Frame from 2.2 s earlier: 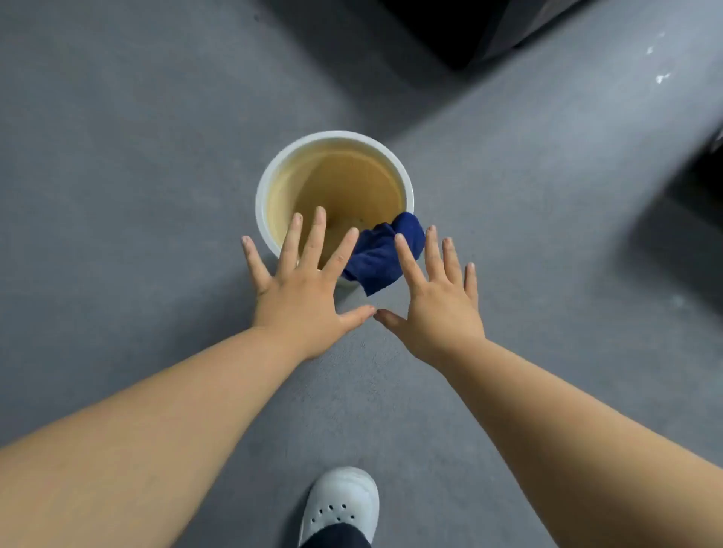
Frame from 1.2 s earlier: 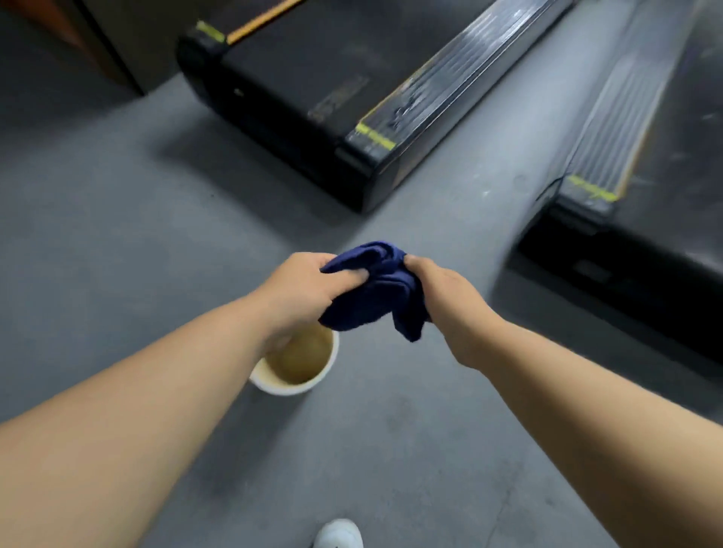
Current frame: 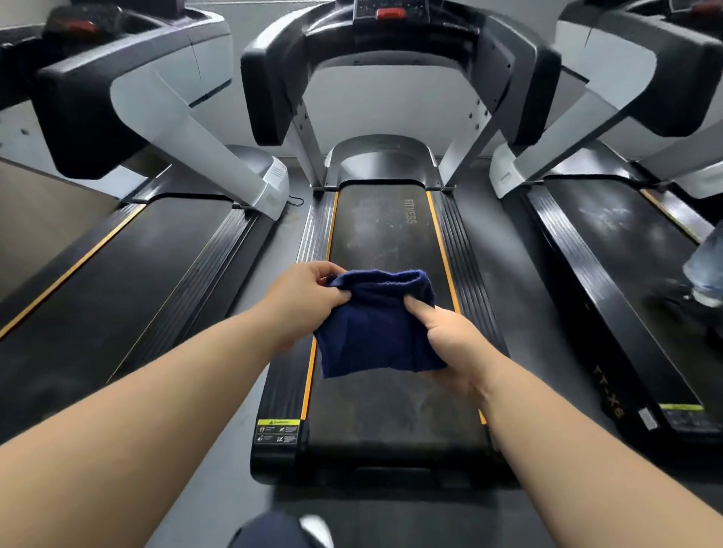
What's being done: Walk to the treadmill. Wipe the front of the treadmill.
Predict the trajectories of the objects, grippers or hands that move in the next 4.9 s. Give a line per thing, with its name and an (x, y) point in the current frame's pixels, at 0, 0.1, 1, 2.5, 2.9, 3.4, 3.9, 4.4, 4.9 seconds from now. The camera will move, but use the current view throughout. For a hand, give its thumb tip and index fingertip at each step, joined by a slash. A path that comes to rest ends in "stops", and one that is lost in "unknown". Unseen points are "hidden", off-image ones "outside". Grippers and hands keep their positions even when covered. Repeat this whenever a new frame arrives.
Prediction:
blue towel: (377, 323) (382, 302) (376, 52) (356, 183) (345, 189) (342, 194) (344, 188) (344, 188) (343, 196)
left hand: (346, 291)/(358, 283) (361, 268)/(366, 269) (367, 52)/(375, 46) (341, 196)/(333, 191) (334, 202)/(334, 193) stops
right hand: (404, 294)/(390, 305) (409, 281)/(397, 281) (369, 53)/(376, 48) (358, 185)/(357, 182) (347, 189)/(344, 189) (343, 193)/(340, 194) (347, 185)/(344, 188) (348, 188)/(344, 188) (348, 196)/(343, 200)

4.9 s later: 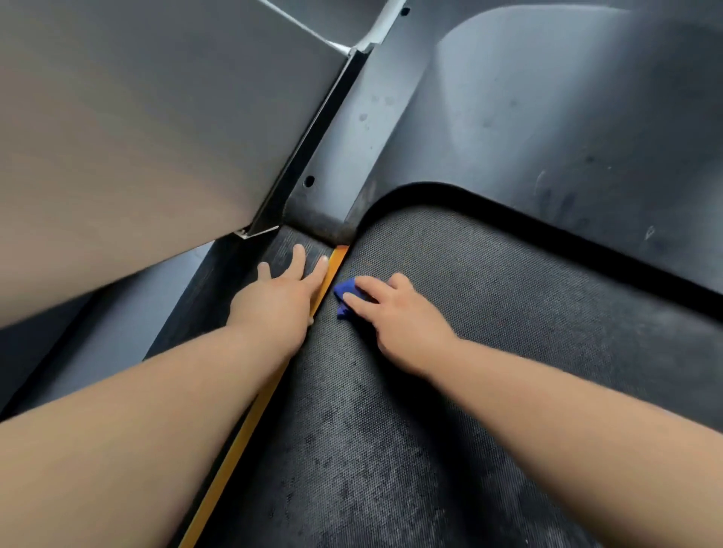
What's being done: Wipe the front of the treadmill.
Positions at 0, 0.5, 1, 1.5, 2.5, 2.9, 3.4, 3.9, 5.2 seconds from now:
blue towel: (349, 297) (362, 277) (414, 232) (365, 294) (380, 316) (390, 273) (378, 239) (360, 281) (434, 292)
left hand: (311, 310)/(324, 252) (300, 306)/(321, 250) (295, 310)/(321, 250) (298, 310)/(322, 248) (302, 311)/(320, 259) (306, 312)/(320, 260) (304, 313)/(320, 258) (306, 315)/(321, 258) (380, 329)/(402, 249)
right hand: (370, 318)/(347, 305) (386, 280)/(368, 270) (416, 254)/(406, 227) (368, 298)/(362, 283) (369, 348)/(386, 346) (395, 292)/(385, 258) (388, 255)/(384, 235) (370, 300)/(364, 281) (461, 314)/(440, 295)

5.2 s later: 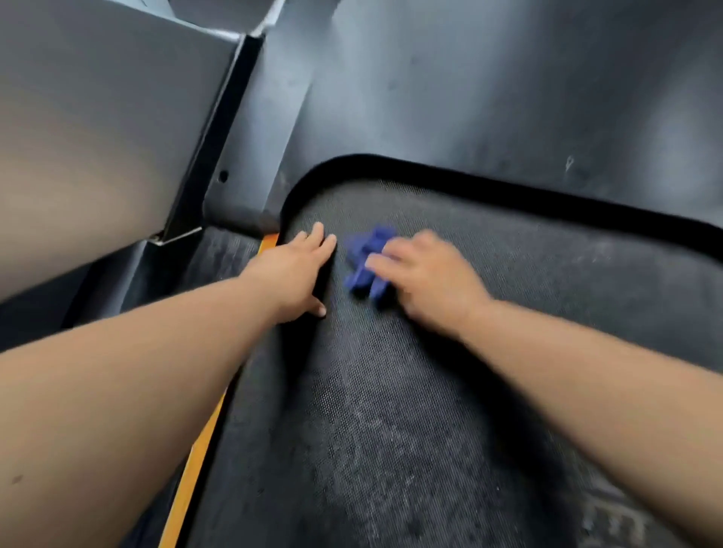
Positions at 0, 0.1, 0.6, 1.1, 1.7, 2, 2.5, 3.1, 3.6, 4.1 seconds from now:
blue towel: (372, 264) (423, 212) (403, 217) (429, 210) (373, 226) (462, 213) (487, 222) (417, 297) (418, 295) (425, 309)
left hand: (325, 312)/(335, 228) (325, 310)/(334, 226) (326, 310)/(335, 226) (345, 302)/(337, 225) (338, 302)/(350, 225) (331, 294)/(344, 227) (349, 297)/(352, 233) (343, 301)/(344, 241) (370, 296)/(359, 242) (368, 281)/(372, 238)
right hand: (400, 282)/(380, 267) (436, 226)/(425, 203) (410, 244)/(399, 219) (439, 229)/(439, 207) (385, 249)/(378, 226) (472, 238)/(470, 205) (497, 249)/(483, 223) (441, 327)/(420, 298) (445, 325)/(422, 301) (453, 335)/(433, 315)

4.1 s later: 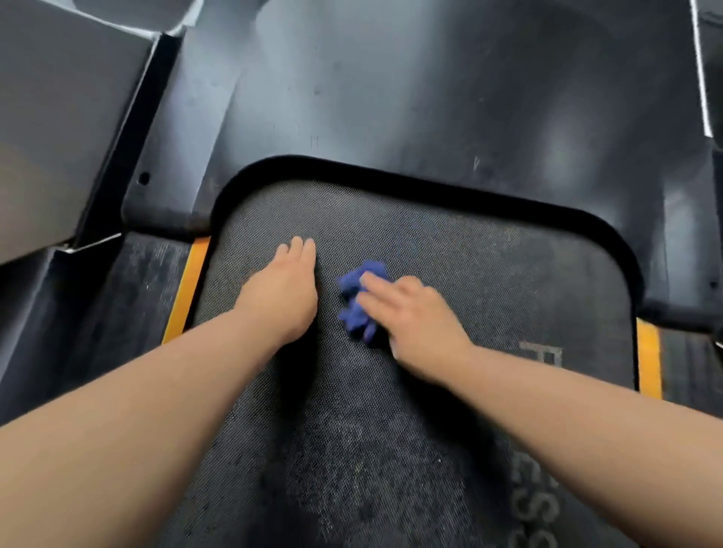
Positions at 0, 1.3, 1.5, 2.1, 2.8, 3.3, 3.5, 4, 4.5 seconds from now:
blue towel: (363, 299) (505, 228) (459, 235) (560, 251) (481, 282) (462, 295) (477, 269) (477, 298) (473, 309)
left hand: (306, 277)/(308, 235) (379, 256)/(378, 226) (409, 292)/(408, 229) (415, 301)/(412, 225) (407, 307)/(412, 228) (401, 305)/(410, 228) (403, 306)/(412, 230) (493, 356)/(498, 328) (491, 358)/(490, 344)
right hand: (389, 321)/(371, 305) (501, 254)/(499, 226) (474, 259)/(463, 226) (559, 279)/(561, 248) (492, 317)/(480, 294) (485, 341)/(463, 309) (494, 301)/(473, 263) (601, 321)/(617, 280) (565, 324)/(574, 288)

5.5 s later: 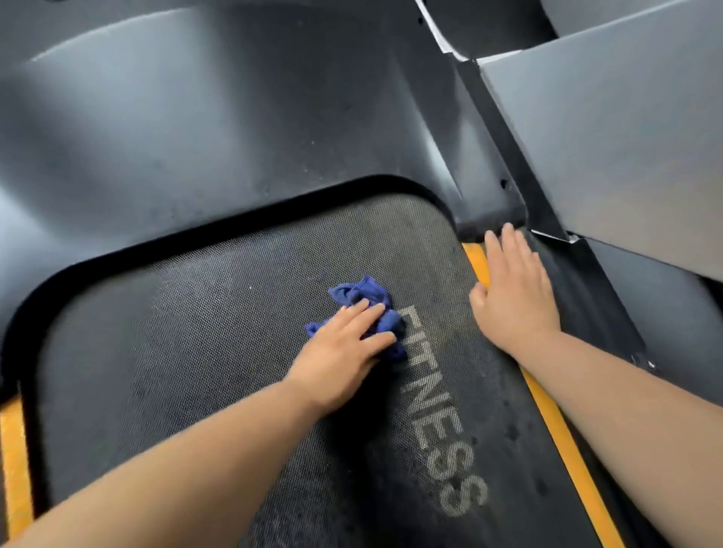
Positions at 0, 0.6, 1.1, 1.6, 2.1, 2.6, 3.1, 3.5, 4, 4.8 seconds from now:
blue towel: (364, 313) (356, 222) (377, 207) (384, 212) (431, 312) (411, 299) (404, 231) (391, 205) (375, 206) (389, 214)
left hand: (376, 359)/(389, 346) (369, 253)/(372, 236) (377, 227)/(385, 215) (386, 234)/(397, 220) (421, 314)/(439, 290) (328, 308)/(330, 247) (328, 309)/(331, 243) stops
right hand: (480, 288)/(492, 233) (466, 286)/(492, 242) (471, 285)/(496, 241) (490, 297)/(501, 262) (487, 297)/(499, 265) (407, 325)/(397, 287) (399, 259)/(400, 225) (396, 225)/(401, 192) (382, 218)/(379, 201) (399, 242)/(398, 209)

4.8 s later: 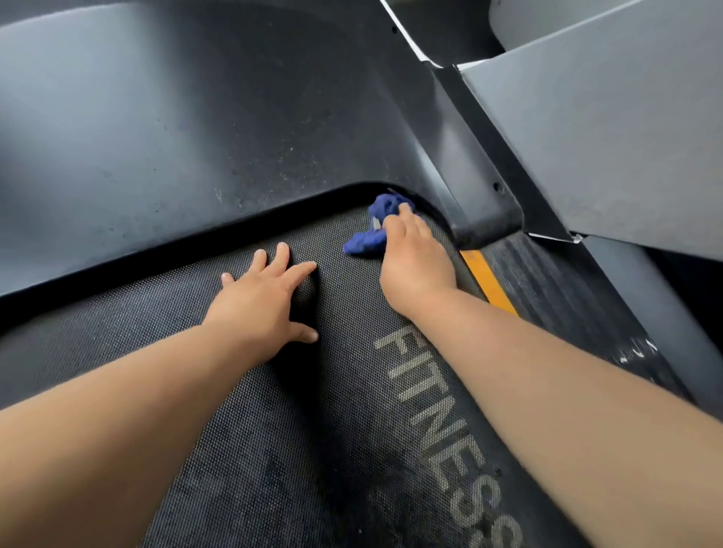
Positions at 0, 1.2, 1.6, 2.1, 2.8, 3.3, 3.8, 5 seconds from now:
blue towel: (381, 224) (363, 216) (392, 231) (365, 232) (318, 261) (336, 349) (329, 380) (410, 280)
left hand: (319, 332)/(314, 255) (320, 331)/(314, 255) (319, 331)/(313, 255) (319, 330)/(312, 256) (229, 389)/(207, 308) (242, 396)/(223, 323) (245, 411)/(247, 327) (379, 419)/(349, 322)
right hand: (393, 253)/(389, 218) (380, 231)/(382, 195) (402, 247)/(406, 218) (379, 245)/(373, 214) (350, 271)/(329, 234) (363, 368)/(346, 337) (358, 393)/(339, 350) (444, 296)/(417, 268)

